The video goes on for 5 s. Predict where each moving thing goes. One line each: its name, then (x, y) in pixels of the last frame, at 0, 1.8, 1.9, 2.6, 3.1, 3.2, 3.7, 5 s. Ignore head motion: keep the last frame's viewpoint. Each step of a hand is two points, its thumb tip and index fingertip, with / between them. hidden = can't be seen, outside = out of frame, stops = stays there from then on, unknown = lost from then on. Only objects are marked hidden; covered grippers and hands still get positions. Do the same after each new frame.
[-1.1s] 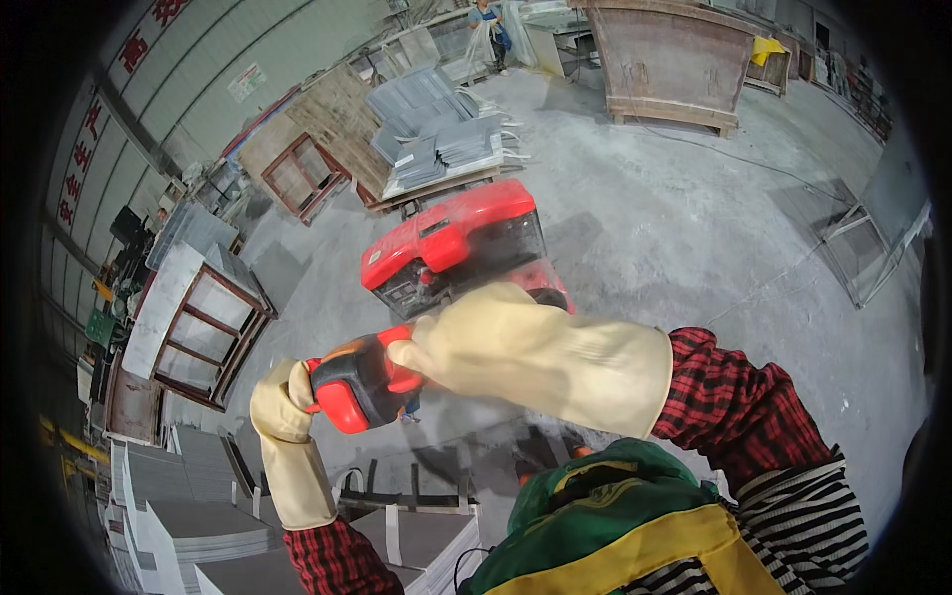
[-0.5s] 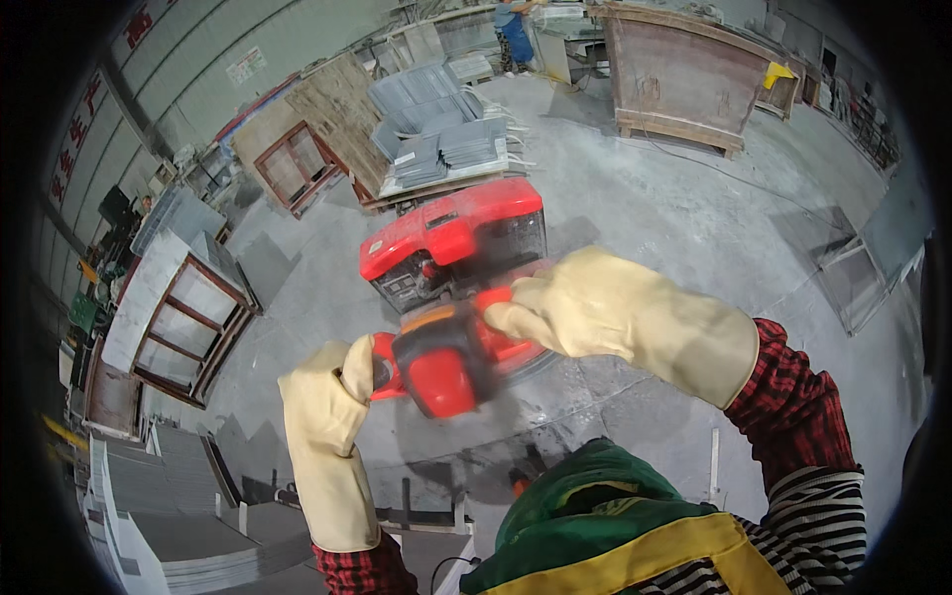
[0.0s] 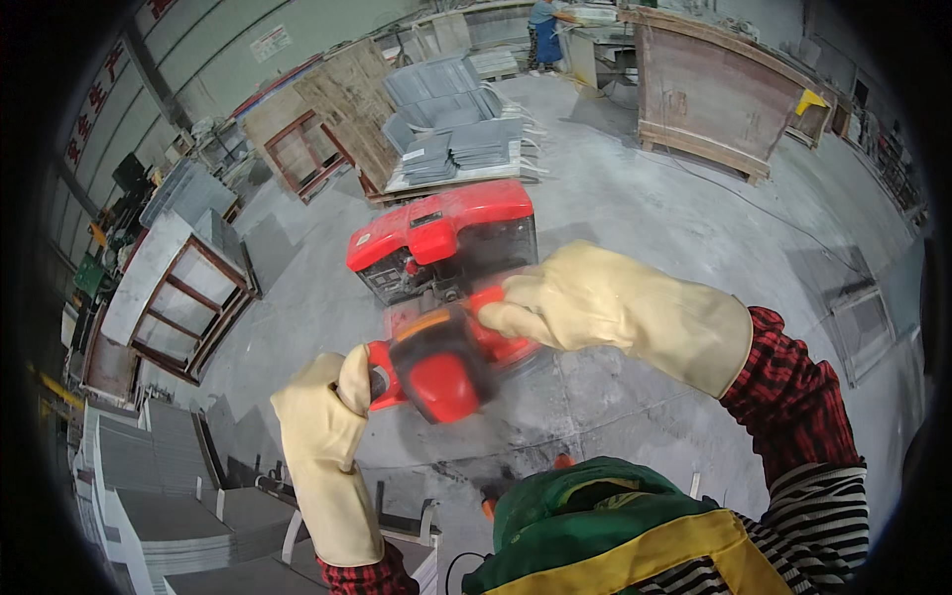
red electric pallet jack: (446, 265) (390, 144) (384, 145) (337, 163) (343, 143) (342, 139) (335, 141) (318, 152)
left hand: (358, 350)/(348, 380) (325, 180)/(324, 211) (324, 180)/(322, 210) (297, 185)/(291, 204) (287, 177)/(286, 183) (284, 170)/(286, 180) (297, 163)/(295, 175) (314, 209)/(305, 211)
right hand: (498, 321)/(529, 316) (405, 146)/(414, 151) (401, 146)/(412, 152) (343, 162)/(369, 166) (343, 155)/(349, 156) (341, 150)/(344, 153) (338, 148)/(350, 151) (346, 197)/(355, 182)

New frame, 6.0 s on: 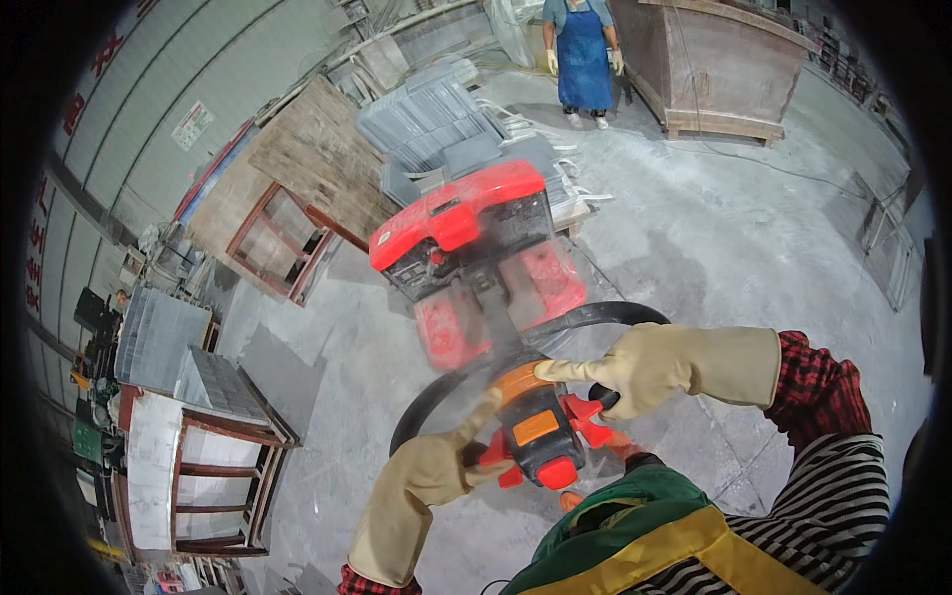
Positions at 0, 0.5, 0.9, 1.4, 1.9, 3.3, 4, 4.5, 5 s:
red electric pallet jack: (469, 250) (476, 254) (475, 253) (484, 252) (486, 246) (475, 257) (454, 263) (443, 349) (445, 327)
left hand: (453, 488)/(488, 404) (498, 455)/(484, 389) (492, 447)/(480, 391) (490, 447)/(480, 386) (457, 402)/(470, 382) (473, 460)/(476, 445) (488, 468)/(471, 405) (502, 450)/(518, 399) (491, 461)/(512, 403)
right hand: (615, 418)/(549, 364) (609, 407)/(542, 358) (607, 404)/(539, 355) (610, 402)/(549, 356) (596, 395)/(532, 355) (606, 402)/(543, 360) (591, 401)/(524, 372) (614, 431)/(559, 380) (607, 419)/(552, 374)

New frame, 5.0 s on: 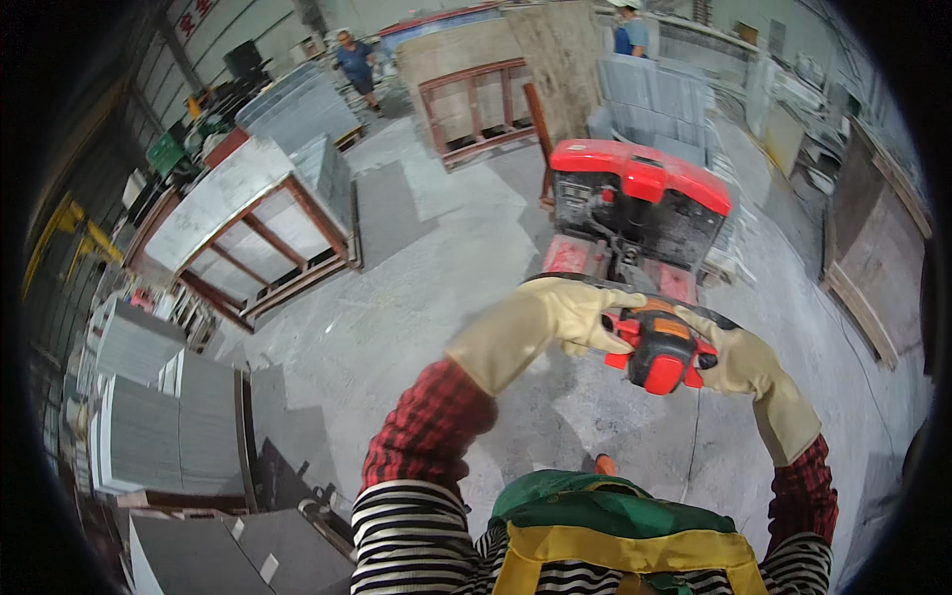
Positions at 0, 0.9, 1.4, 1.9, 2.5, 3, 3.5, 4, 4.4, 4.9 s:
red electric pallet jack: (635, 216) (657, 218) (663, 211) (699, 209) (694, 226) (734, 269) (752, 331) outside outside outside
wood-backed rack loaded with gray stone tiles: (613, 101) (613, 101) (613, 101) (613, 101) (666, 115) (697, 133) (710, 154) (661, 401) (761, 482) (754, 534)
left hand: (582, 345)/(629, 315) (604, 354)/(622, 304) (606, 335)/(588, 321) (580, 328)/(569, 321) (567, 370)/(568, 346) (585, 414)/(582, 409) (589, 516)/(577, 514) outside outside outside
right hand: (694, 373)/(680, 308) (692, 380)/(680, 310) (674, 360)/(685, 327) (676, 366)/(688, 334) (679, 405)/(704, 371) (702, 456)/(717, 417) (705, 554)/(723, 503) outside outside unknown

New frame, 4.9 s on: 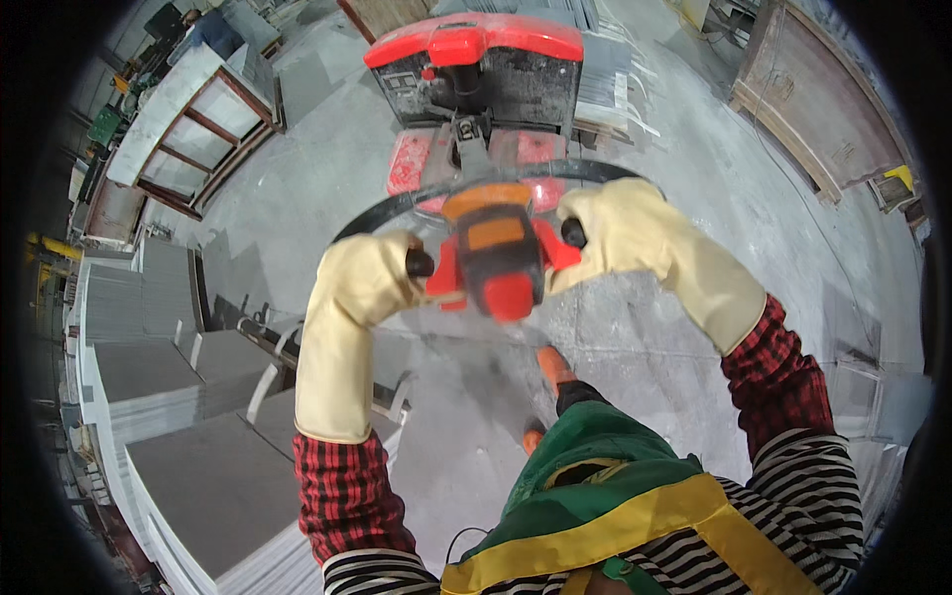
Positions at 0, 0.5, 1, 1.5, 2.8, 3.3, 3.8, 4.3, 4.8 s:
red electric pallet jack: (469, 89) (447, 73) (580, 34) (761, 186) (866, 400) (891, 416) (861, 514) hidden hidden
wood-backed rack loaded with gray stone tiles: (483, 7) outside outside outside hidden hidden hidden hidden hidden
left hand: (421, 294)/(409, 278) (433, 292)/(421, 274) (552, 348)/(532, 327) (673, 489)/(652, 486) (746, 580)/(734, 587) (786, 573)/(771, 586) (779, 586)/(771, 593) outside (820, 592)/outside
right hand: (561, 296)/(577, 225) (573, 299)/(595, 234) (708, 329)/(690, 250) (785, 455)/(787, 378) (831, 510)/(835, 476) (845, 518)/(854, 479) (848, 536)/(860, 500) unknown

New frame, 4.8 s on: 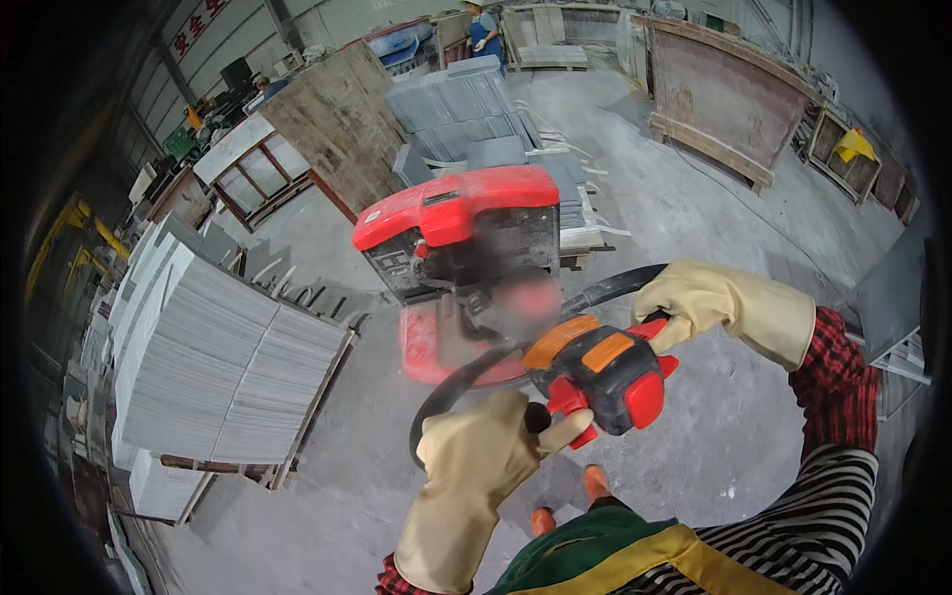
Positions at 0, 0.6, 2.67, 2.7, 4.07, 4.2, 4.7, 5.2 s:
red electric pallet jack: (458, 253) (449, 270) (440, 291) (444, 287) (352, 303) (349, 297) (336, 280) (354, 266)
wood-backed rack loaded with gray stone tiles: (416, 126) (404, 141) (384, 190) (388, 184) (287, 224) (278, 218) (264, 201) (274, 188)
left hand: (557, 428)/(506, 425) (573, 431)/(518, 398) (522, 457)/(479, 424) (517, 454)/(475, 422) (311, 365)/(306, 368) (308, 365)/(305, 365) (335, 383)/(342, 377) (331, 344)/(332, 332)
right hand: (644, 354)/(649, 326) (640, 368)/(642, 331) (624, 427)/(633, 377) (621, 426)/(631, 376) (374, 425)/(402, 409) (377, 421)/(398, 409) (404, 423)/(446, 430) (367, 390)/(413, 395)

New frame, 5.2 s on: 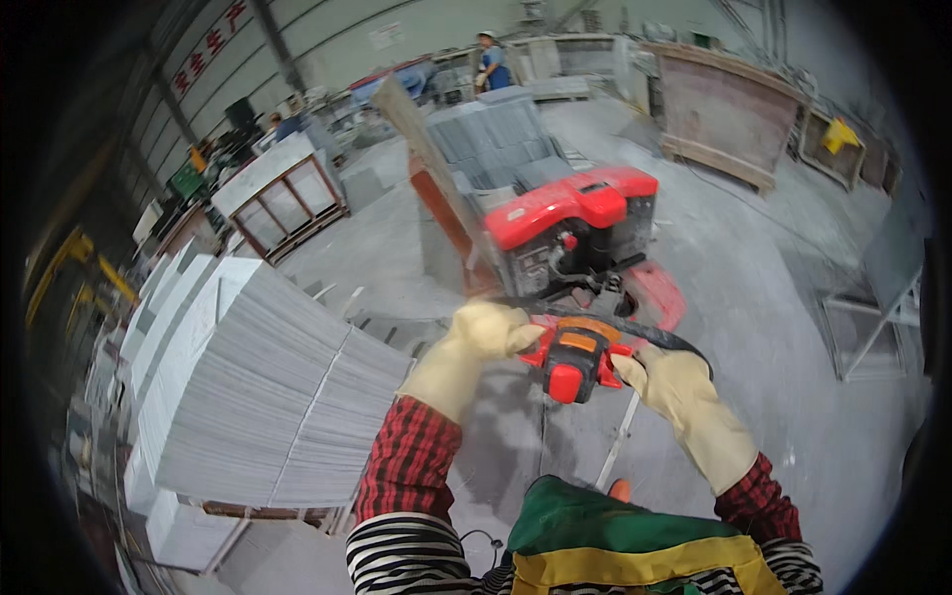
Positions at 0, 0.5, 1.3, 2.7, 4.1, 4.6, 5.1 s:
red electric pallet jack: (580, 245) (529, 249) (604, 176) (603, 139) (596, 105) (600, 91) (599, 81)
wood-backed rack loaded with gray stone tiles: (476, 161) (439, 181) (515, 126) (543, 107) (558, 80) (575, 66) (580, 56)
left hand: (544, 333)/(525, 327) (603, 290)/(578, 296) (676, 208)/(653, 222) (675, 138)/(652, 145) (648, 101)/(637, 116) (640, 88)/(639, 103) (630, 99)/(626, 101)
right hand: (620, 363)/(647, 364) (670, 304)/(682, 323) (720, 220)/(724, 232) (696, 133)/(702, 144) (657, 99)/(660, 105) (646, 91)/(644, 95) (630, 89)/(629, 92)

